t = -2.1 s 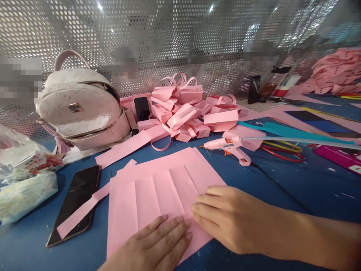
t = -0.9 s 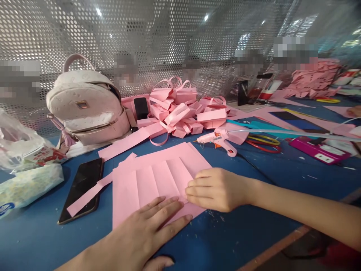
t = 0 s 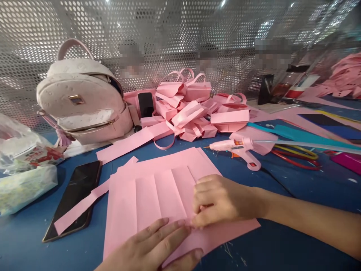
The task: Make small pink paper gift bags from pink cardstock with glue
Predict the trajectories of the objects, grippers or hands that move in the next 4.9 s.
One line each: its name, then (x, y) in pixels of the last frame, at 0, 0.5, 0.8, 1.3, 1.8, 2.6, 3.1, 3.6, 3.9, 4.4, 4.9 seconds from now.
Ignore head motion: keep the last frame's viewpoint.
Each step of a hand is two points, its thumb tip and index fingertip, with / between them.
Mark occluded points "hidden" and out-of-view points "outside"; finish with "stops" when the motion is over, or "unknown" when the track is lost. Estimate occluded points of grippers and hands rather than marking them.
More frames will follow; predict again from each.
left hand: (177, 267)/(200, 250) (174, 246)/(189, 232) (178, 240)/(192, 227) (174, 237)/(192, 227) (174, 241)/(191, 229) (179, 237)/(194, 227) (180, 243)/(193, 226) (183, 263)/(192, 228) (184, 262)/(192, 228) (181, 238)/(192, 226) (180, 241)/(193, 227)
right hand: (196, 224)/(193, 226) (198, 212)/(200, 218) (195, 211)/(195, 219) (184, 205)/(199, 209) (183, 202)/(192, 208) (183, 202)/(191, 207) (183, 202)/(189, 207) (185, 198)/(187, 203) (184, 197)/(186, 205) (206, 203)/(200, 207) (210, 195)/(198, 198)

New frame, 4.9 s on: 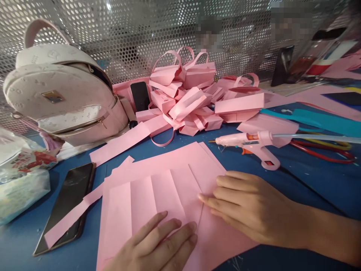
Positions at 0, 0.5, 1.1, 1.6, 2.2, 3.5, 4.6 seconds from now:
creased pink cardstock piece: (157, 212) (157, 215) (158, 213) (158, 211) (131, 235) outside (181, 264)
left hand: (180, 255)/(195, 238) outside/(189, 229) (175, 254)/(187, 229) unknown
right hand: (214, 206)/(200, 206) (216, 254)/(198, 242) (216, 255)/(196, 246) (219, 205)/(211, 212) (224, 223)/(205, 215) (169, 209)/(175, 203) (176, 212)/(177, 216)

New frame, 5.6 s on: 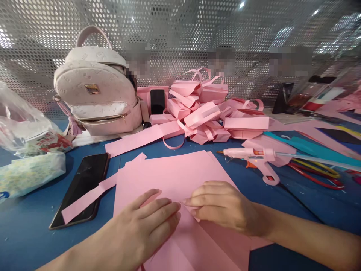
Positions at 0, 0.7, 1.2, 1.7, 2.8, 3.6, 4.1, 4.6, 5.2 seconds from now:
creased pink cardstock piece: (192, 245) (192, 249) (193, 249) (192, 245) (203, 253) (200, 249) (199, 260) outside (186, 213)
left hand: (164, 231)/(183, 219) (162, 230)/(184, 219) (164, 236)/(183, 219) (164, 230)/(182, 217) (180, 241)/(203, 223) (186, 250)/(201, 219) (166, 236)/(201, 223) (158, 218)/(162, 205) (167, 221)/(165, 202)
right hand: (199, 216)/(197, 219) (195, 218)/(196, 220) (198, 215)/(197, 220) (197, 209)/(197, 219) (203, 215)/(228, 224) (192, 212)/(179, 208) (220, 210)/(215, 217) (199, 234)/(204, 223) (206, 193)/(201, 178)

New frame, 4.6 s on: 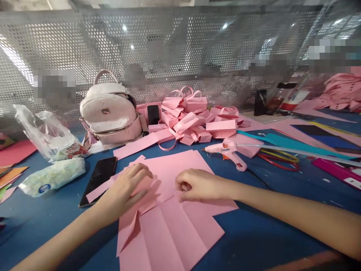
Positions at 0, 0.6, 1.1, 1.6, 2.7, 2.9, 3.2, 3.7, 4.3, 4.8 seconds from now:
creased pink cardstock piece: (168, 230) (170, 186) (170, 186) (175, 194) (176, 195) (175, 195) (174, 194) (172, 197) (168, 194) (169, 194)
left hand: (151, 187)/(154, 182) (155, 184)/(157, 181) (155, 187)/(151, 188) (159, 197)/(155, 197) unknown
right hand: (180, 200)/(184, 193) (184, 173)/(182, 165) (184, 171)/(181, 165) (184, 167)/(188, 173) (185, 175)/(195, 177) (186, 179)/(197, 181) (186, 176)/(200, 179) (184, 176)/(200, 179) (183, 167)/(201, 174) (183, 163)/(198, 172)

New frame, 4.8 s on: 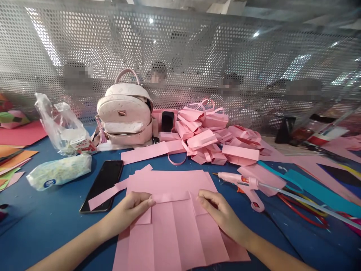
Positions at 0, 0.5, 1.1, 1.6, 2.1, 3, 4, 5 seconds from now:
creased pink cardstock piece: (175, 230) (176, 236) (176, 240) (173, 236) (169, 229) (168, 225) (172, 226) (177, 230)
left hand: (156, 198)/(140, 211) (158, 205)/(141, 215) (159, 207)/(144, 217) (159, 198)/(150, 214) (155, 192)/(157, 194) (149, 189)/(152, 186) (159, 202)/(163, 198) (159, 221)/(162, 214)
right hand: (196, 195)/(210, 208) (191, 200)/(204, 210) (191, 206)/(206, 216) (192, 209)/(212, 217) (194, 208)/(213, 218) (195, 202)/(212, 214) (190, 210)/(200, 210) (191, 206)/(202, 215)

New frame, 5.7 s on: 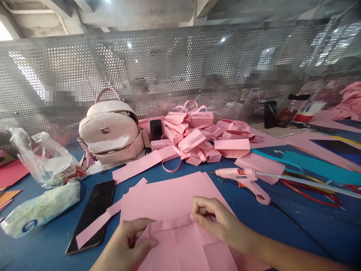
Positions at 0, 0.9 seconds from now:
left hand: (161, 239)/(163, 234) (154, 218)/(152, 230)

